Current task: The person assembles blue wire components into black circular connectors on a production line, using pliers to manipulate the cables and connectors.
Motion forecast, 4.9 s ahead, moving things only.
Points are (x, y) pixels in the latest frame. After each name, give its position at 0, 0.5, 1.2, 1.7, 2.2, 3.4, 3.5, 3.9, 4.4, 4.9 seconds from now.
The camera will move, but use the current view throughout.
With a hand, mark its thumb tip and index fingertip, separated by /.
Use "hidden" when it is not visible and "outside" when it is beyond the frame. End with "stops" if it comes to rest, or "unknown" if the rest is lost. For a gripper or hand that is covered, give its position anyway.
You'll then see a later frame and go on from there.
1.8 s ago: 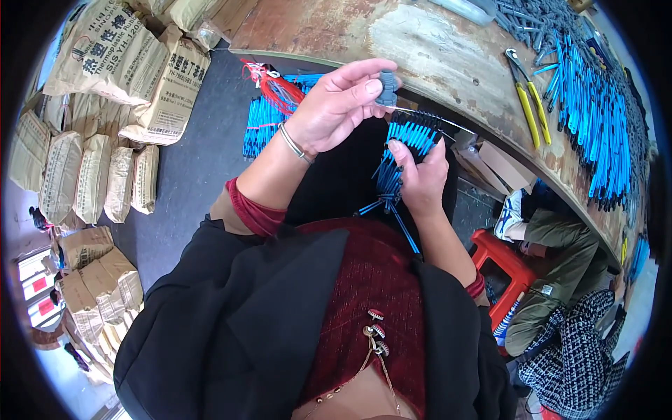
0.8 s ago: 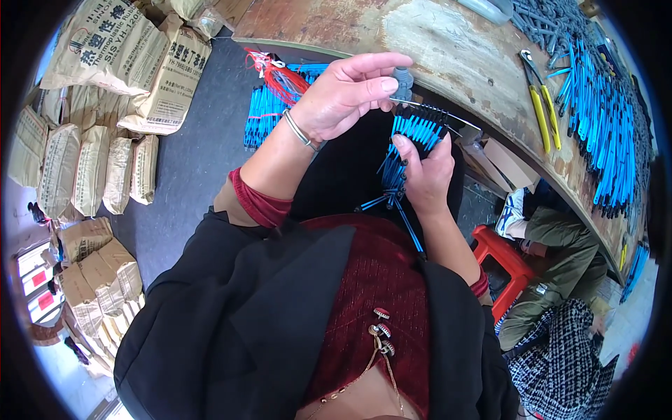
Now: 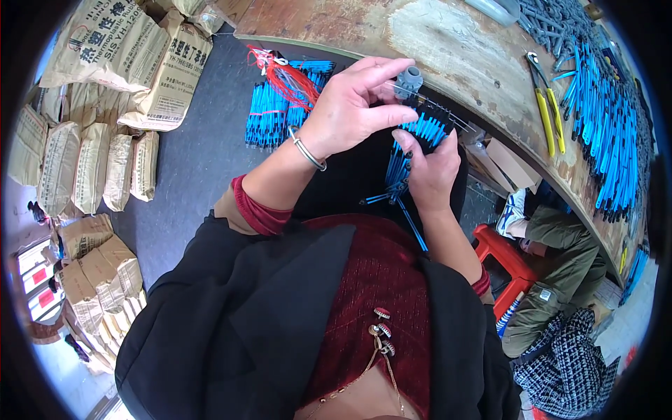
bundle of blue ribs with black tips: (410, 145) (410, 143) (406, 145) (399, 152) (403, 161) (408, 150) (406, 152) (396, 151) (394, 159) (393, 166)
short gray notched connector: (407, 83) (401, 85) (404, 86) (401, 95) (404, 110) (415, 81) (413, 86) (394, 85) (388, 98) (387, 102)
left hand: (406, 115)/(413, 66) (404, 109)/(404, 71) (401, 108)/(407, 80) (393, 110)/(404, 80) (394, 122)/(417, 95) (418, 96)/(410, 75) (412, 101)/(404, 79) (400, 107)/(385, 83) (391, 118)/(391, 88) (397, 119)/(396, 92)
right hand: (399, 129)/(424, 119) (396, 135)/(420, 124) (409, 128)/(420, 118) (405, 126)/(417, 117) (409, 131)/(402, 136) (418, 123)/(428, 118) (413, 128)/(427, 120) (404, 122)/(414, 108) (401, 128)/(409, 122) (400, 133)/(406, 132)

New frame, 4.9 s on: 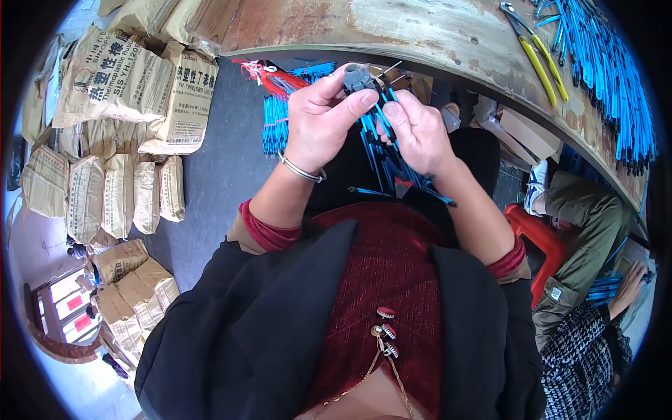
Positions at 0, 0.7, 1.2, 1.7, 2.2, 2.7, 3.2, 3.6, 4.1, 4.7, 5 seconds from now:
bundle of blue ribs with black tips: (380, 142) (377, 148) (374, 154) (387, 152) (387, 148) (396, 159) (388, 168) (386, 183) (395, 184) (392, 176) (396, 181)
short gray notched connector: (358, 80) (356, 91) (351, 96) (364, 96) (372, 92) (396, 100) (397, 104) (416, 126) (428, 134) (419, 117) (429, 132)
yellow-handled pliers: (534, 49) (534, 49) (534, 49) (534, 49) (529, 38) (532, 136) (476, 112) (484, 165) (481, 199) (478, 187) (482, 199)
left hand: (370, 94)/(366, 69) (380, 115)/(377, 82) (382, 113)/(377, 91) (393, 99)/(391, 96) (401, 106)/(400, 101) (436, 132)/(430, 100) (435, 153)/(422, 105) (439, 180)/(444, 127) (446, 180)/(456, 140) (439, 178)/(451, 144) (447, 181)/(458, 149)
right hand: (380, 108)/(389, 108) (392, 133)/(390, 121) (380, 129)/(382, 126) (401, 133)/(403, 119) (529, 54)/(542, 44) (502, 156)/(508, 96) (495, 124)/(473, 98) (496, 214)/(477, 176) (481, 248)/(475, 202) (494, 251)/(471, 215) (492, 258)/(474, 219)

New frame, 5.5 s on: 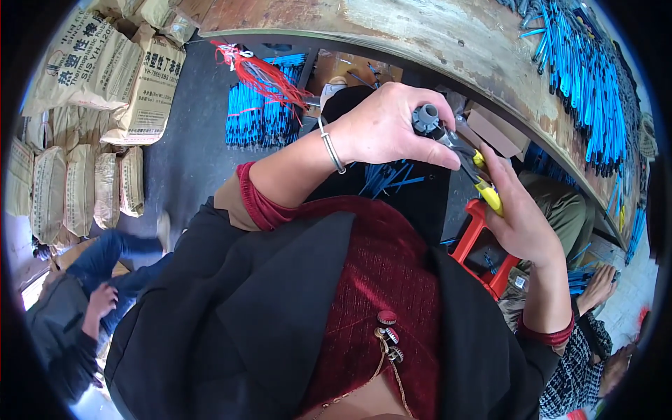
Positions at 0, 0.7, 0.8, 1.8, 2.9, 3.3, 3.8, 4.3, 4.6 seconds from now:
bundle of blue ribs with black tips: (385, 175) (381, 177) (381, 177) (379, 155) (390, 183) (385, 179) stops
short gray notched connector: (425, 119) (417, 126) (416, 126) (394, 100) (429, 141) (420, 134) (419, 131) (421, 123) (419, 125)
yellow-handled pliers: (472, 168) (485, 172) (485, 173) (514, 177) (461, 213) (460, 197) (465, 187) (462, 176) (467, 178)
left hand: (444, 163)/(444, 133) (436, 174)/(434, 146) (436, 174)/(434, 145) (406, 143)/(425, 110) (436, 184)/(453, 156) (428, 178)/(441, 150) (430, 177)/(443, 150) (437, 170)/(440, 142) (432, 169)/(438, 145)
right hand: (483, 206)/(482, 143) (494, 206)/(492, 202) (494, 205)/(492, 202) (471, 190)/(471, 147) (470, 248)/(456, 192) (465, 242)/(457, 184) (469, 235)/(459, 179) (468, 220)/(471, 152) (475, 211)/(467, 170)

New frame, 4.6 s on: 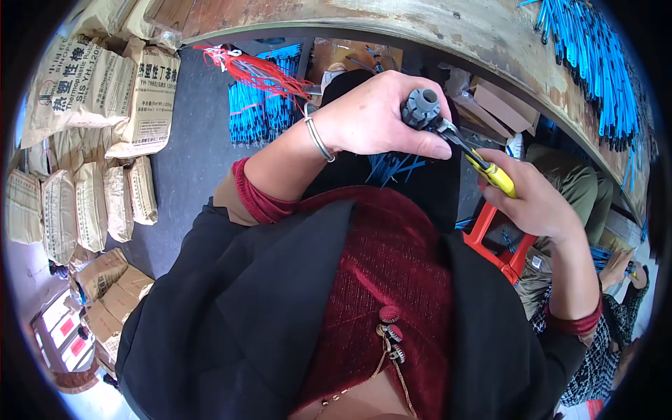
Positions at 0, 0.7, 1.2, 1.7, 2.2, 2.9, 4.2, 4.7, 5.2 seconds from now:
bundle of blue ribs with black tips: (391, 165) (387, 150) (315, 96) (467, 146) (430, 166) (420, 166) (439, 167) (440, 166) (429, 124)
short gray notched connector: (421, 108) (397, 86) (189, 45) hidden hidden hidden hidden hidden hidden
yellow-handled pliers: (478, 161) (455, 149) (500, 28) (514, 48) stops
left hand: (439, 154)/(443, 128) (428, 129)/(431, 107) (234, 33)/(256, 18) (319, 58)/(347, 53) (398, 161)/(403, 141) (399, 145)/(396, 140) (416, 146)/(409, 143) (418, 154)/(416, 148) (420, 160)/(420, 130)
right hand: (489, 196)/(477, 151) (467, 183)/(469, 162) (497, 84)/(506, 62) (509, 191)/(536, 118) (415, 178)/(436, 135) (425, 170)/(441, 136) (438, 149)/(462, 143) (440, 141)/(461, 136) (420, 137)/(441, 102)

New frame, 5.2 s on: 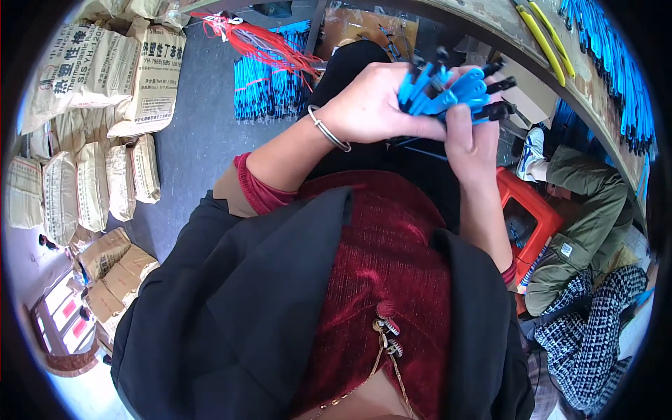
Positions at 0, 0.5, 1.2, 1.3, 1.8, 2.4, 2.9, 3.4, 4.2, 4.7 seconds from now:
bundle of blue ribs with black tips: (446, 97) (404, 120) (416, 120) (415, 117) (417, 117) (423, 106) (425, 98) (430, 86) (402, 105) (389, 116)
long gray notched connector: hidden hidden hidden hidden hidden hidden hidden hidden outside (390, 39)
left hand: (436, 136)/(436, 103) (401, 133)/(406, 114) (414, 135)/(423, 119) (415, 128)/(424, 111) (416, 122)/(427, 102) (426, 112)/(422, 104) unknown
right hand: (437, 108)/(460, 73) (474, 180)/(502, 81) (406, 135)/(412, 119) (409, 129)/(415, 107) (411, 122)/(416, 118) (404, 123)/(422, 117) (415, 112)/(428, 104) (418, 100)/(428, 88) (397, 122)/(402, 99) (388, 136)/(393, 104)

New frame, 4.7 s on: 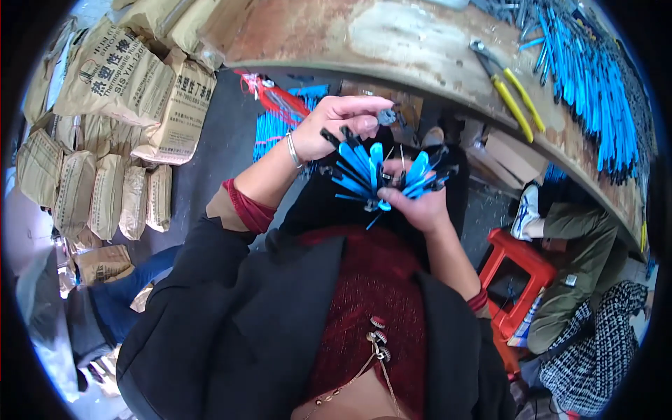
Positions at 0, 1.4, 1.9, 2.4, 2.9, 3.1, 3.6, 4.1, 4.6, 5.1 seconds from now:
bundle of blue ribs with black tips: (383, 178) (394, 168) (400, 163) (403, 163) (404, 166) (403, 167) (415, 201) (407, 201) (413, 212) (404, 202)
long gray notched connector: (386, 117) (403, 153) (408, 144) (409, 145) (410, 152) (406, 153) (418, 185) (413, 179) (415, 198) (413, 188)
left hand: (375, 128)/(386, 97) (387, 151)/(413, 146) (367, 125)/(409, 129) (404, 153)/(413, 135) (407, 157)/(412, 140) (407, 166)/(412, 145) (414, 192)/(424, 176) (407, 190)/(419, 173) (403, 202)/(425, 181) (410, 178)/(455, 141)
right hand: (382, 195)/(387, 169) (389, 181)/(406, 160) (394, 171)/(414, 155) (393, 171)/(411, 154) (394, 172)/(413, 153) (393, 176)/(411, 156) (427, 187)/(424, 186) (412, 203)/(422, 188) (413, 208)/(421, 187) (409, 206)/(401, 156)

